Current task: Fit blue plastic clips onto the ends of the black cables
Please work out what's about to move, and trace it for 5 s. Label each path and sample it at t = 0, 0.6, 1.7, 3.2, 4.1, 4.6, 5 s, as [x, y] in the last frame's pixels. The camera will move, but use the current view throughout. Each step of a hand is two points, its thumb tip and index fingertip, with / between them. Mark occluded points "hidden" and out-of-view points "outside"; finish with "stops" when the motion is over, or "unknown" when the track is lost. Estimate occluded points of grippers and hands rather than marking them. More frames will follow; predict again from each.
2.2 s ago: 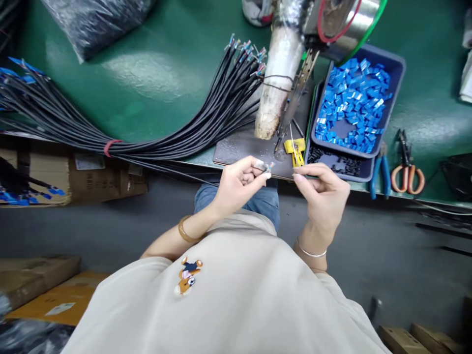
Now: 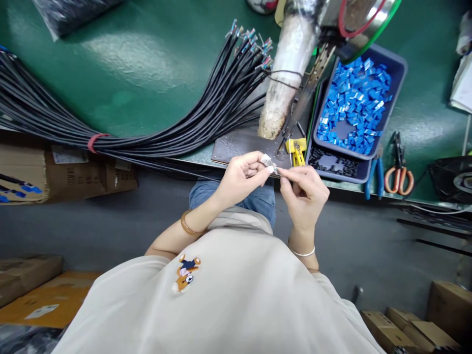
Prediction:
blue plastic clip: hidden hidden hidden hidden [285, 169] [282, 168] [277, 159]
left hand: [277, 170]/[270, 172] [278, 171]/[273, 175] [269, 182]/[268, 174] [275, 167]/[266, 169] [280, 168]/[271, 171] [277, 170]/[270, 170] [276, 164]/[269, 168]
right hand: [283, 178]/[279, 168] [282, 170]/[283, 170] [281, 173]/[282, 175] [373, 129]/[376, 131] [289, 176]/[288, 176] [289, 172]/[288, 173] [283, 175]/[284, 179]

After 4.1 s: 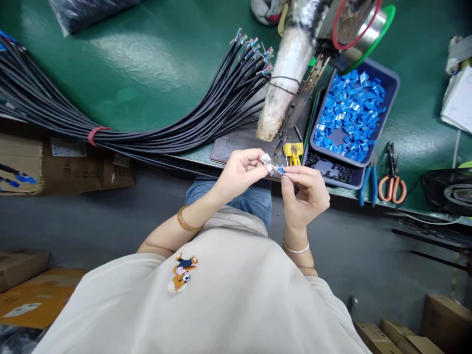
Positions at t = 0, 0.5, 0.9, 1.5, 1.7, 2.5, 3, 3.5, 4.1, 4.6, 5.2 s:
blue plastic clip: [281, 170] [278, 169] [274, 161] [275, 156] [276, 155] [275, 157] [274, 159] [273, 159] [274, 163] [274, 163] [276, 158]
thin silver solder wire: [287, 161] [284, 163] [281, 164] [278, 166] [277, 165] [277, 167] [277, 166] [276, 167] hidden hidden hidden
left hand: [276, 169]/[268, 171] [273, 171]/[267, 171] [273, 166]/[266, 169] [271, 161]/[267, 165] [271, 159]/[268, 164] [270, 160]/[267, 165] [271, 160]/[266, 166] [269, 162]/[265, 165] [271, 167]/[265, 169] [268, 163]/[268, 169] [269, 159]/[268, 164]
right hand: [284, 177]/[283, 177] [284, 174]/[284, 174] [279, 176]/[280, 180] [279, 174]/[280, 178] [279, 173]/[280, 177] [277, 174]/[280, 178] [278, 174]/[280, 180] [276, 175]/[278, 182] [277, 174]/[276, 173] stops

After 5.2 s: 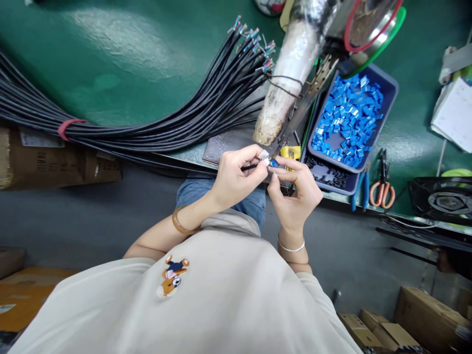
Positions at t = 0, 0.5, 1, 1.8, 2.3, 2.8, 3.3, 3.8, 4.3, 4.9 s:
black cable with stripped end: [250, 167] [249, 169] [249, 168] [250, 166] [251, 164] [251, 163] [250, 163] [249, 164] [251, 179] [250, 186]
blue plastic clip: [274, 163] [273, 168] [271, 171] [274, 166] [274, 164] [275, 163] [274, 165] [275, 164] [281, 180] [279, 186]
left hand: [266, 164]/[264, 169] [265, 168]/[264, 173] [263, 172]/[263, 179] [264, 167]/[268, 172] [264, 169]/[267, 171] [266, 164]/[269, 169] [267, 168]/[269, 172] [268, 165]/[268, 172] [269, 179]/[268, 179] [265, 188]/[269, 184]
right hand: [274, 176]/[273, 181] [274, 179]/[272, 182] [274, 180]/[271, 184] [275, 176]/[276, 181] [275, 174]/[275, 179] [276, 173]/[276, 178] [276, 175]/[276, 181] [275, 173]/[274, 178] [289, 184]/[292, 186] [279, 191]/[281, 192]

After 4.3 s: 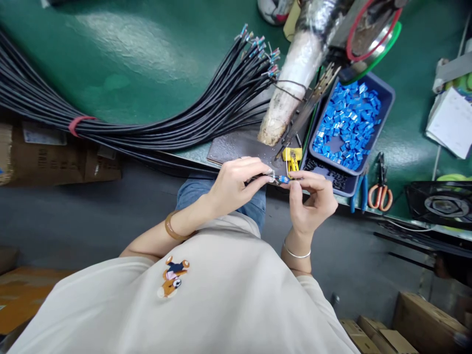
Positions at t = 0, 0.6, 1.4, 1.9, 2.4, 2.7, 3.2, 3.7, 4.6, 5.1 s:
black cable with stripped end: [254, 178] [254, 184] [246, 185] [249, 184] [251, 186] [253, 181] [246, 176] [251, 167] [252, 162] [252, 160]
blue plastic clip: [283, 180] [282, 186] [277, 182] [278, 187] [278, 181] [278, 178] [274, 173] [277, 165] [278, 162] [279, 160]
left hand: [272, 178]/[271, 178] [268, 187]/[272, 183] [263, 187]/[261, 191] [267, 188]/[266, 189] [267, 190]/[268, 192] [264, 182]/[260, 187] [268, 179]/[264, 179] [270, 165]/[265, 173] [271, 162]/[264, 171] [272, 159]/[265, 168]
right hand: [291, 184]/[294, 185] [281, 190]/[284, 191] [287, 178]/[288, 179] [285, 187]/[281, 177] [275, 190]/[272, 186] [271, 184]/[270, 184] [308, 189]/[313, 183] [278, 181]/[280, 184] [280, 179]/[282, 182] [280, 177]/[281, 179]

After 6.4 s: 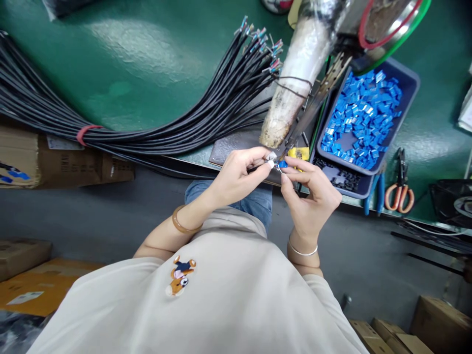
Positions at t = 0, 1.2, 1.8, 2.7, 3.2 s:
black cable with stripped end: [255, 166] [255, 166] [255, 170] [252, 185] [250, 174]
left hand: [273, 164]/[270, 171] [274, 165]/[271, 174] [274, 171]/[268, 179] [271, 186]/[267, 188] [275, 174]/[266, 181]
right hand: [283, 178]/[284, 178] [281, 181]/[281, 181] [285, 182]/[286, 184] [275, 186]/[275, 188] [291, 187]/[294, 187]

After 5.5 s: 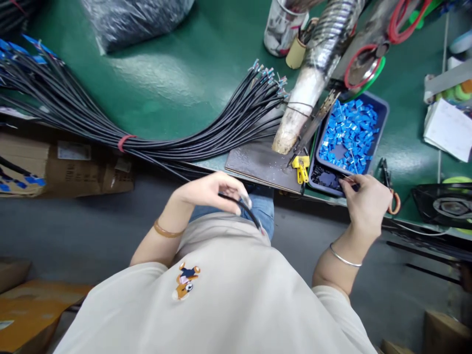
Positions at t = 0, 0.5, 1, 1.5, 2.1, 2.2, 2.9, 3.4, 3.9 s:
black cable with stripped end: [243, 206] [264, 181] [267, 183] [266, 187] [262, 183] [263, 183] [267, 183] [267, 185] [268, 187]
thin silver solder wire: hidden [326, 164] [294, 166] [291, 171] stops
left hand: [243, 214]/[248, 205] [282, 180]/[278, 181] [286, 185]/[281, 187] [286, 189]/[280, 194] [280, 182]/[275, 178] [281, 182]/[276, 182] [287, 186]/[283, 185] [286, 185]/[282, 187] [282, 189]/[278, 187]
right hand: [343, 180]/[343, 182] [345, 185]/[348, 187] [290, 182]/[287, 178] [288, 184]/[286, 184] [279, 189]/[276, 184] [287, 186]/[285, 181] stops

